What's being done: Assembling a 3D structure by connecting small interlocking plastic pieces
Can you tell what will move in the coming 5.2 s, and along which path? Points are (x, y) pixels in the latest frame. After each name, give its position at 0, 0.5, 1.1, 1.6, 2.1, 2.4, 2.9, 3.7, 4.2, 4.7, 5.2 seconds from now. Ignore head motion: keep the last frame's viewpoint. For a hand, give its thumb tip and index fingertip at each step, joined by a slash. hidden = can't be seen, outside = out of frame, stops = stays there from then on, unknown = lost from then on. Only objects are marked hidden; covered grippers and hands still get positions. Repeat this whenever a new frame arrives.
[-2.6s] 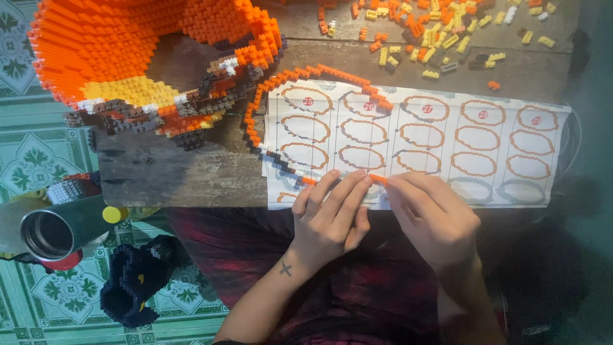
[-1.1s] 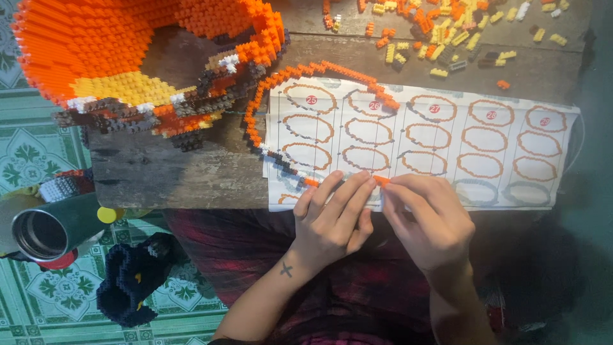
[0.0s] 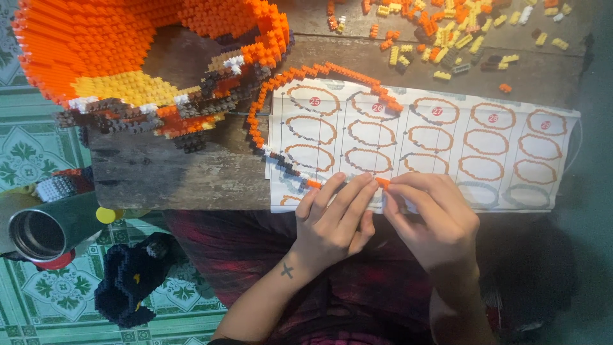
small orange brick: hidden hidden (391, 41) (391, 41) (397, 33) hidden hidden hidden hidden (397, 187) (399, 186)
left hand: (372, 214)/(378, 184) (371, 210)/(376, 181) (371, 210)/(376, 182) (375, 216)/(393, 190) (381, 213)/(394, 185) (382, 211)/(392, 188) (373, 222)/(389, 194) (378, 224)/(387, 191) (372, 218)/(388, 193) (379, 216)/(396, 189) (377, 213)/(395, 188)
right hand: (389, 187)/(387, 190) (391, 188)/(391, 189) (390, 189)/(393, 190) (410, 104)/(409, 96) (404, 52)/(408, 53) (442, 161)/(441, 157) (422, 184)/(418, 178) (426, 191)/(425, 187) (418, 184)/(412, 181) (398, 189)/(401, 186) (400, 186)/(402, 183)

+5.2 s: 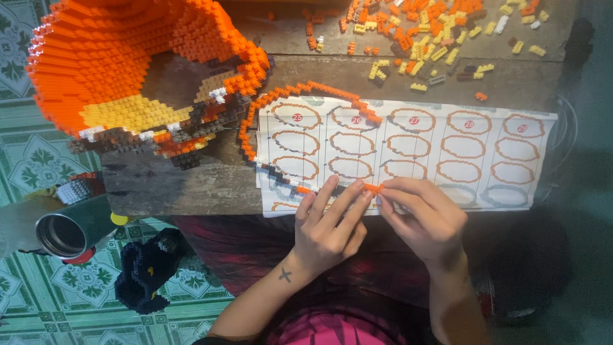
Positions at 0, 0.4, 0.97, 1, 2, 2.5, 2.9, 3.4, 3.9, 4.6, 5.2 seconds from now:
left hand: (359, 215)/(374, 193) (358, 215)/(374, 193) (369, 220)/(378, 195) (370, 220)/(380, 195) (372, 218)/(385, 193) (376, 212)/(386, 193) (374, 212)/(385, 193) (369, 223)/(381, 196) (365, 221)/(376, 195) (302, 186)/(322, 157) outside
right hand: (378, 192)/(378, 190) (383, 190)/(379, 191) (391, 196)/(386, 189) (396, 187)/(390, 182) outside outside outside outside outside (434, 115)/(434, 103) (432, 121)/(431, 116)

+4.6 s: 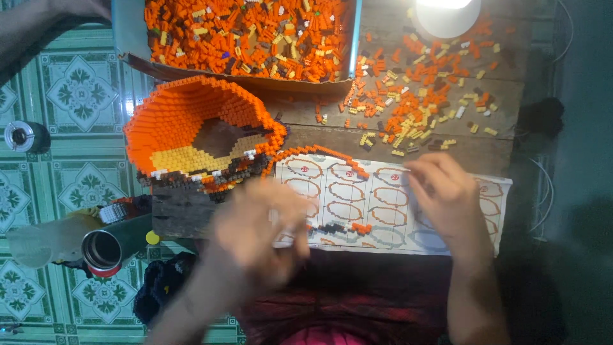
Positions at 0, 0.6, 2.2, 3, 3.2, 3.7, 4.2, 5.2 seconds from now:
white and pink gooseneck desk lamp: (446, 11) (446, 11) (446, 11) (446, 11) (446, 11) (446, 11) (446, 11) (348, 82)
left hand: (300, 223)/(314, 205) (322, 18)/(311, 11) outside/(268, 15) (312, 17)/(294, 22) (303, 15)/outside outside (297, 3)/outside outside
right hand: (408, 176)/(407, 167) (407, 180)/(405, 176) (411, 177)/(407, 178) (402, 76)/(379, 64) (354, 6)/(348, 24) (333, 16)/(330, 25) (331, 18)/(332, 20) (398, 55)/(375, 49)

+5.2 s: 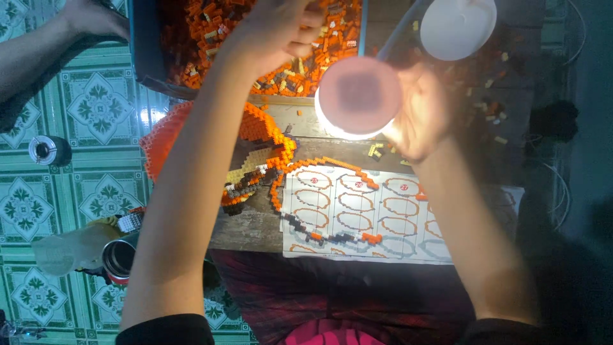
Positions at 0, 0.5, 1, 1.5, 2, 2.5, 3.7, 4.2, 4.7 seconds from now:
white and pink gooseneck desk lamp: (359, 96) (321, 130) (321, 130) (331, 120) (332, 108) (441, 20) stops
handful of orange bricks: hidden hidden hidden (424, 172) (408, 189) stops
left hand: outside/(304, 11) outside/(320, 1) (443, 170)/(431, 163) (359, 171)/(379, 112) (318, 142)/(339, 92) (398, 24)/outside (287, 37)/(290, 31) (276, 47)/(278, 48) (280, 29)/(280, 28)
right hand: (409, 68)/(386, 63) (393, 33)/(399, 64) (441, 126)/(426, 145) (430, 166)/(424, 153) (422, 156)/(415, 140) (459, 51)/(454, 7) (339, 32)/(335, 38) (338, 38)/(331, 37) (331, 47)/(326, 56)

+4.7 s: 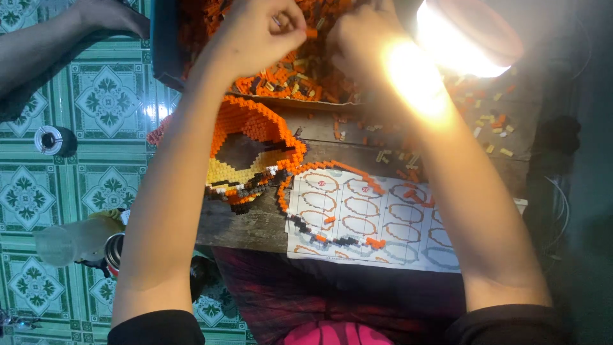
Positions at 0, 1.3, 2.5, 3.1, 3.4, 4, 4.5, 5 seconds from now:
few orange bricks: (310, 34) hidden (345, 57) (325, 35) (336, 35) (356, 34) (211, 6) hidden
left hand: (301, 35)/(301, 33) outside (350, 70)/(347, 68) (325, 27)/(327, 42) (358, 62)/(362, 48) (353, 38)/(354, 38) outside (267, 61)/(238, 45)
right hand: (348, 54)/(342, 62) (327, 30)/(365, 54) (378, 136)/(382, 121) (476, 256)/(470, 260) (470, 255)/(464, 260) stops

